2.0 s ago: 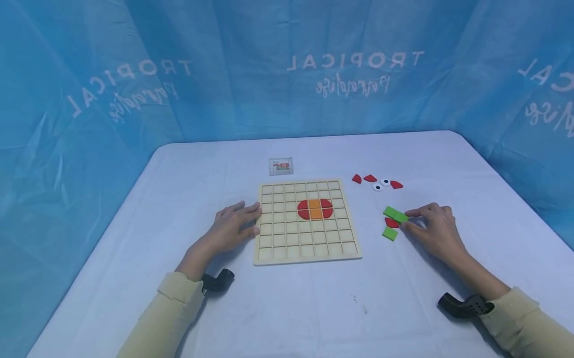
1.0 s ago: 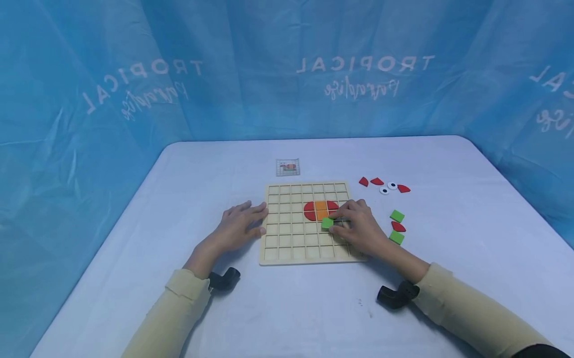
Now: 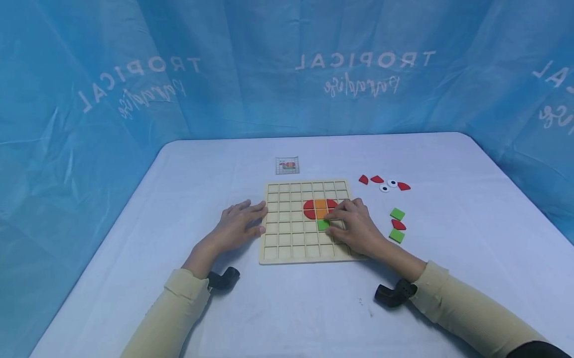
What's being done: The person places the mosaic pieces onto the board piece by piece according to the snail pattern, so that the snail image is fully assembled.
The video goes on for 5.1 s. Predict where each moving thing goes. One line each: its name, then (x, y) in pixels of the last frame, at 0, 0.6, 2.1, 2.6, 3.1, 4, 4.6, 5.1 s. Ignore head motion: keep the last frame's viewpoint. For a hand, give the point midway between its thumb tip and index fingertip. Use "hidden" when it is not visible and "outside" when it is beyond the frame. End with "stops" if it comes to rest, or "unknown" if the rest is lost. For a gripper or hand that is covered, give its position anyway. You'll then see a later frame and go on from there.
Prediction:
red quarter-circle tile: (398, 225) (398, 225) (389, 220) (349, 220) (337, 223) stops
right hand: (319, 224) (375, 220) (381, 221) (342, 221) (330, 222) (337, 223) (378, 233) (387, 237)

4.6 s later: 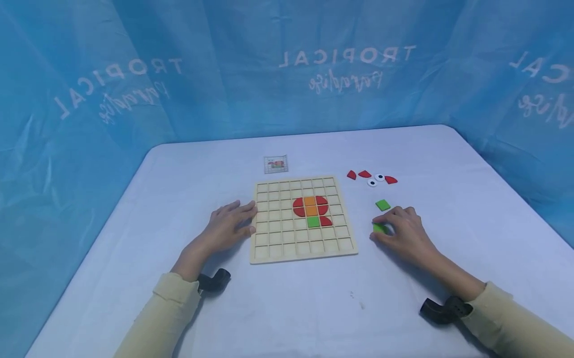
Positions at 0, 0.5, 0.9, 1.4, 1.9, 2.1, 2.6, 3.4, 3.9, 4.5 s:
green square tile: (379, 230) (379, 230) (379, 229) (354, 218) (316, 218) (306, 221) (301, 223) stops
right hand: (366, 228) (376, 231) (375, 230) (350, 219) (311, 218) (301, 220) (296, 223) (301, 214) (340, 186) (366, 172)

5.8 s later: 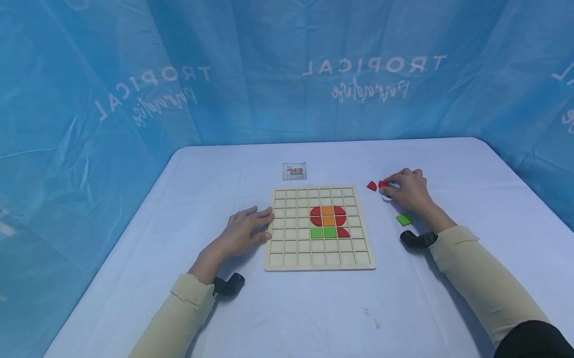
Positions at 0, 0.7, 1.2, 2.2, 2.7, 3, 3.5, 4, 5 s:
red quarter-circle tile: (382, 185) (362, 190) (316, 221) (303, 231) stops
green square tile: (404, 220) (404, 220) (404, 220) (404, 220) (404, 220) (404, 219) (404, 218) (404, 222) (349, 217)
right hand: (377, 186) (355, 193) (311, 222) (298, 231) (325, 221) (360, 216) (394, 216) (399, 222) (343, 219)

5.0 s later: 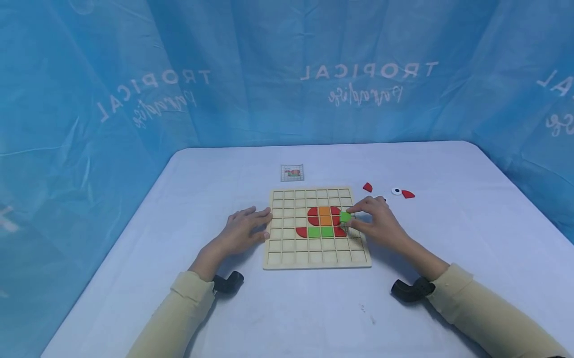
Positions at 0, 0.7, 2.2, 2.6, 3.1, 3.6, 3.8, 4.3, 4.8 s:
green square tile: (345, 217) (305, 218) (301, 222) stops
red quarter-circle tile: (408, 194) (408, 194) hidden (407, 193) (406, 194) (404, 195) (404, 194) (365, 199) (313, 209)
right hand: (340, 218) (300, 218) (368, 196) (395, 194) (400, 195) (400, 196) (399, 196) (358, 200) (306, 208)

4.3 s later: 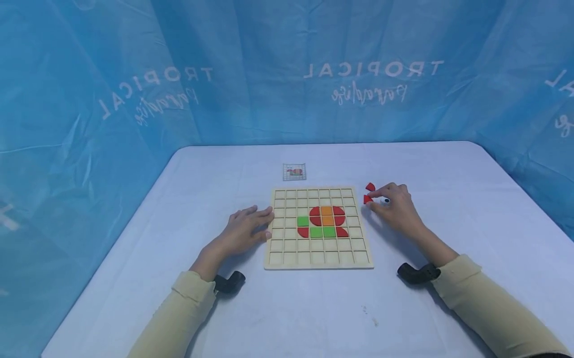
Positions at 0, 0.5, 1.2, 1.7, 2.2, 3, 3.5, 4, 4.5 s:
red quarter-circle tile: (368, 199) (315, 209) (301, 211) stops
red quarter-circle tile: (370, 187) (370, 187) (370, 187) (370, 187) (370, 187) (370, 186) (363, 188) (361, 186) (337, 204)
right hand: (361, 200) (308, 208) (294, 210) (296, 209) (334, 199) (367, 189) (359, 189) (358, 187) (333, 204)

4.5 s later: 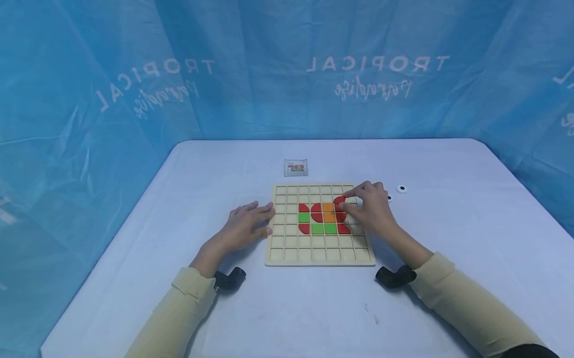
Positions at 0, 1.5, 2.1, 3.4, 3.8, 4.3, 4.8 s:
red quarter-circle tile: (339, 201) (291, 209) stops
round white eye piece: (402, 188) (402, 188) (402, 188) (399, 188) (393, 188) (373, 189) (320, 204)
right hand: (335, 201) (287, 208) (341, 198) (395, 191) (386, 188) (366, 191) (313, 204)

